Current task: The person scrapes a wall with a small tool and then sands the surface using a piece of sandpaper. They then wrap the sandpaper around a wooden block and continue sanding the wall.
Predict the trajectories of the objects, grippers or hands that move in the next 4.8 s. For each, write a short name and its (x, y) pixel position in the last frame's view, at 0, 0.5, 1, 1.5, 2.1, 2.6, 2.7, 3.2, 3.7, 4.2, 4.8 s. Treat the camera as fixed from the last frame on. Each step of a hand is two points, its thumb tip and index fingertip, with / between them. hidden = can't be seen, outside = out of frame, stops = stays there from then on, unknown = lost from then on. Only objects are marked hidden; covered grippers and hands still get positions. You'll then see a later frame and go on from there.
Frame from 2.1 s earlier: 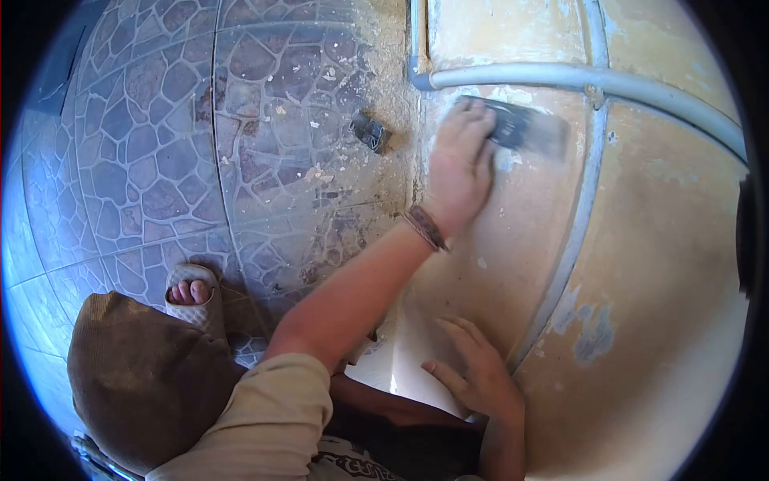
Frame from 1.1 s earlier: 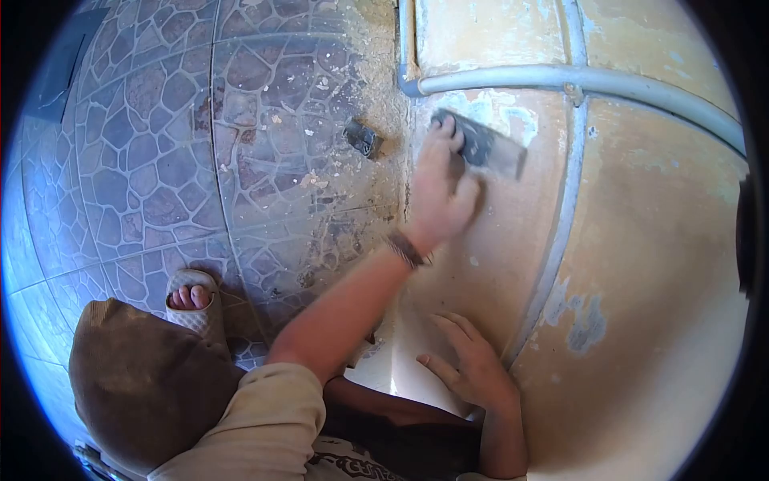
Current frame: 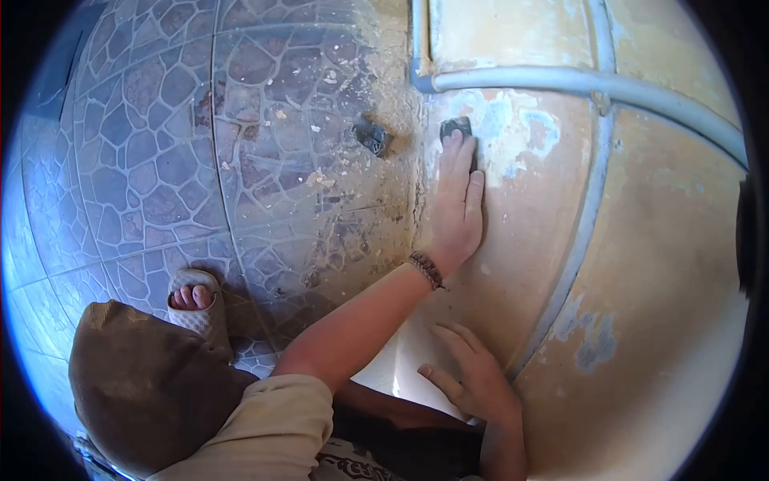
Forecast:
wooden block wrapped in dark sandpaper: (460, 147) (456, 123) (459, 134) (453, 137) (446, 144) (459, 139) (457, 134) (460, 119) (476, 124) (515, 155) (531, 135)
left hand: (475, 154)/(460, 117) (461, 139)/(448, 101) (465, 155)/(453, 112) (462, 147)/(446, 117) (457, 162)/(433, 132) (460, 144)/(443, 116) (463, 146)/(444, 123) (467, 126)/(455, 112) (490, 135)/(465, 115) (524, 174)/(507, 155) (549, 161)/(528, 143)

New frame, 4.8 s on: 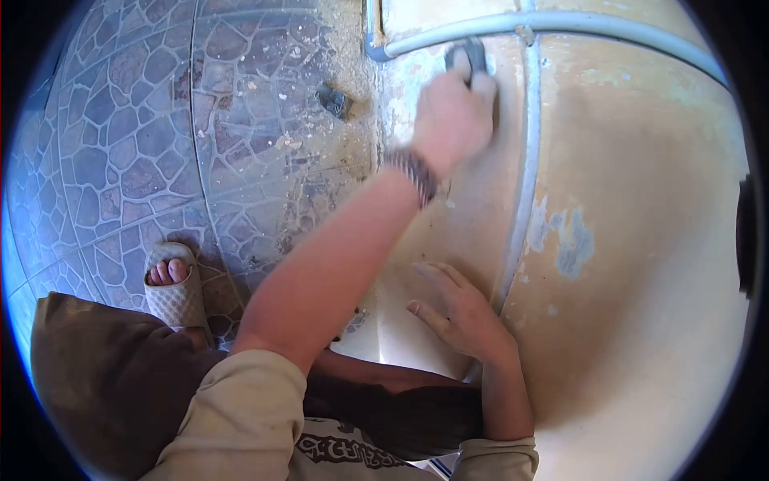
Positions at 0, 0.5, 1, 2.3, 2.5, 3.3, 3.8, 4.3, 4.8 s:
wooden block wrapped in dark sandpaper: (470, 69) (488, 116) (474, 73) (509, 131) (514, 140) (500, 108) (502, 80) (525, 49) (469, 46)
left hand: (487, 83)/(470, 79) (500, 132)/(481, 112) (487, 80)/(466, 66) (526, 135)/(498, 124) (518, 89)/(495, 83) (518, 124)/(493, 114) (518, 96)/(487, 89) (524, 63)/(507, 44) (472, 58)/(470, 44)
right hand: (416, 307)/(421, 265) (416, 309)/(423, 268) (395, 327)/(399, 294) (396, 318)/(397, 285) (398, 320)/(401, 289) (397, 321)/(399, 293) (399, 313)/(400, 283) stops

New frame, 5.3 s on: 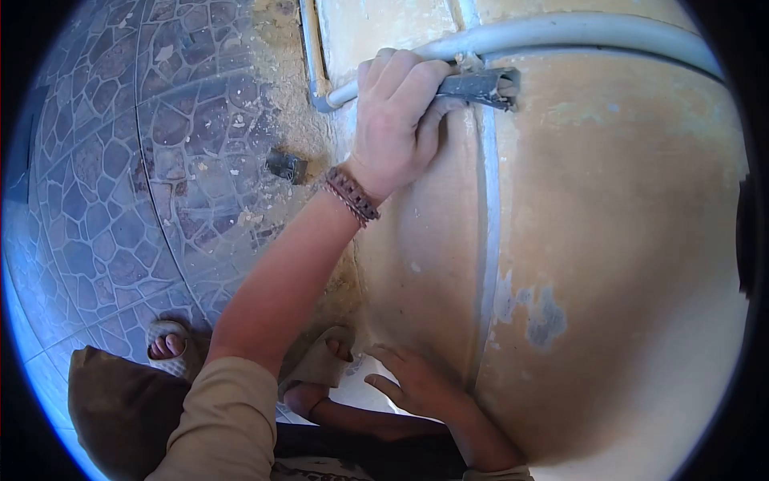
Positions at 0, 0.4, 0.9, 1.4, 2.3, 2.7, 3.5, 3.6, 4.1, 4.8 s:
wooden block wrapped in dark sandpaper: (463, 87) (433, 87) (422, 111) (438, 84) (408, 183) (394, 193) (397, 272) (388, 269) (382, 276) (378, 265)
left hand: (455, 97)/(452, 75) (432, 93)/(428, 73) (418, 115)/(420, 97) (423, 96)/(429, 76) (407, 196)/(399, 177) (399, 203)/(387, 198) (385, 238)/(408, 248) (369, 229)/(396, 236) (338, 305)/(357, 250) (365, 234)/(358, 225)
right hand: (370, 381)/(371, 354) (371, 379)/(371, 351) (368, 379)/(367, 350) (368, 379)/(367, 350) (367, 380)/(365, 351) (365, 379)/(366, 352) (390, 334)/(390, 319) (388, 332)/(388, 324) (388, 345)/(396, 312) (381, 308)/(404, 321)

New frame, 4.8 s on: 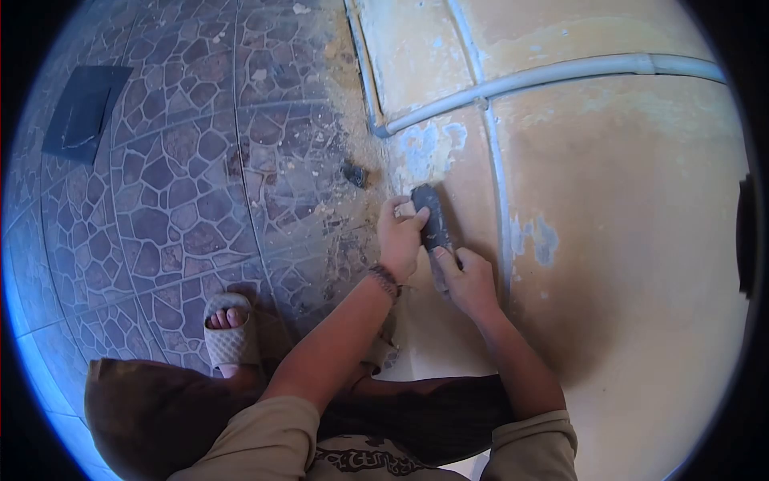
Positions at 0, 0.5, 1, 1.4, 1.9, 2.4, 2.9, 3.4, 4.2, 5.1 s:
wooden block wrapped in dark sandpaper: (433, 226) (448, 202) (439, 197) (439, 190) (438, 159) (442, 181) (447, 203) (431, 178) (431, 198) (445, 223)
left hand: (423, 207)/(417, 203) (459, 197)/(443, 198) (447, 203)/(431, 184) (443, 198)/(431, 183) (446, 170)/(434, 156) (451, 192)/(436, 180) (452, 208)/(440, 197) (437, 177)/(425, 170) (436, 197)/(427, 212) (447, 227)/(436, 226)
right hand: (439, 250)/(451, 269) (457, 251)/(467, 246) (472, 262)/(480, 237) (465, 265)/(473, 238) (460, 282)/(466, 248) (453, 284)/(457, 250) (461, 280)/(464, 245) (459, 294)/(464, 255) (549, 280)/(564, 248) (526, 257)/(531, 224)

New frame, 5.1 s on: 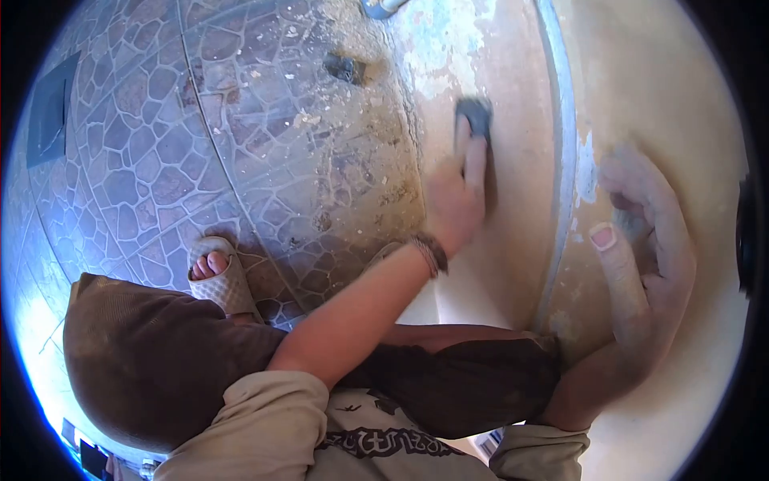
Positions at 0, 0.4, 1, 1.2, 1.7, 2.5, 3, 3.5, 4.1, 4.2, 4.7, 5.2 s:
wooden block wrapped in dark sandpaper: (473, 132) (458, 117) (495, 192) (469, 129) (430, 83) (446, 106) (424, 77) (449, 133) (430, 117) (456, 173) (452, 67) (462, 62)
left hand: (475, 139)/(461, 136) (457, 116)/(457, 128) (499, 191)/(479, 171) (475, 130)/(458, 124) (451, 104)/(444, 112) (454, 107)/(452, 124) (439, 86)/(445, 113) (456, 132)/(447, 137) (433, 112)/(437, 123) (464, 175)/(452, 170) (461, 68)/(445, 69) (480, 81)/(462, 79)
right hand: (607, 229)/(622, 163) (592, 257)/(608, 180) (613, 245)/(628, 170) (614, 232)/(632, 172) (609, 236)/(628, 171) (603, 233)/(622, 174) (593, 223)/(617, 171) (598, 218)/(620, 163) (603, 222)/(620, 163) (610, 226)/(626, 164) (589, 231)/(612, 179) (589, 232)/(611, 181)

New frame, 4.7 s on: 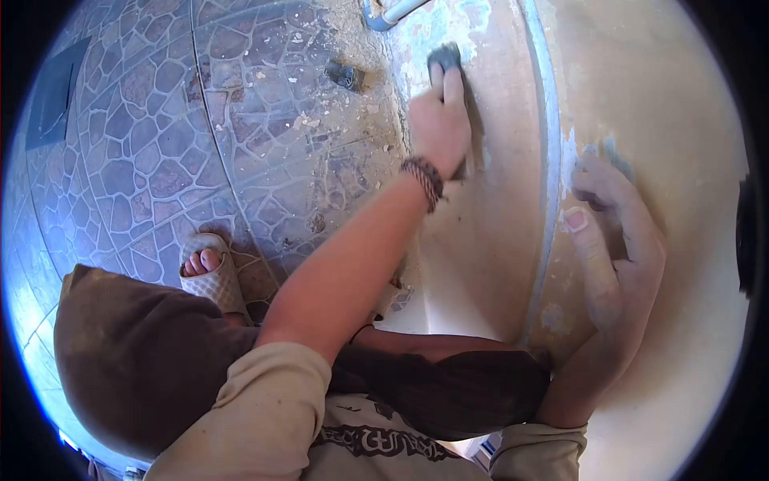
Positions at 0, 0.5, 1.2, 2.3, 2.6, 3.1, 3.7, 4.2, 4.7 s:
wooden block wrapped in dark sandpaper: (447, 75) (456, 70) (480, 134) (471, 198) (472, 158) (468, 70) (506, 152) (522, 197) (516, 126)
left hand: (455, 75)/(440, 78) (473, 87)/(456, 86) (479, 158)/(477, 129) (475, 213)/(468, 182) (480, 176)/(463, 149) (483, 80)/(465, 99) (520, 170)/(491, 128) (522, 209)/(509, 167) (529, 165)/(500, 111)
right hand: (576, 209)/(593, 163) (576, 209)/(593, 164) (579, 213)/(593, 164) (581, 201)/(593, 154) (588, 213)/(600, 166) (607, 206)/(609, 168) (617, 201)/(620, 161) (596, 206)/(611, 167) (573, 214)/(594, 167)

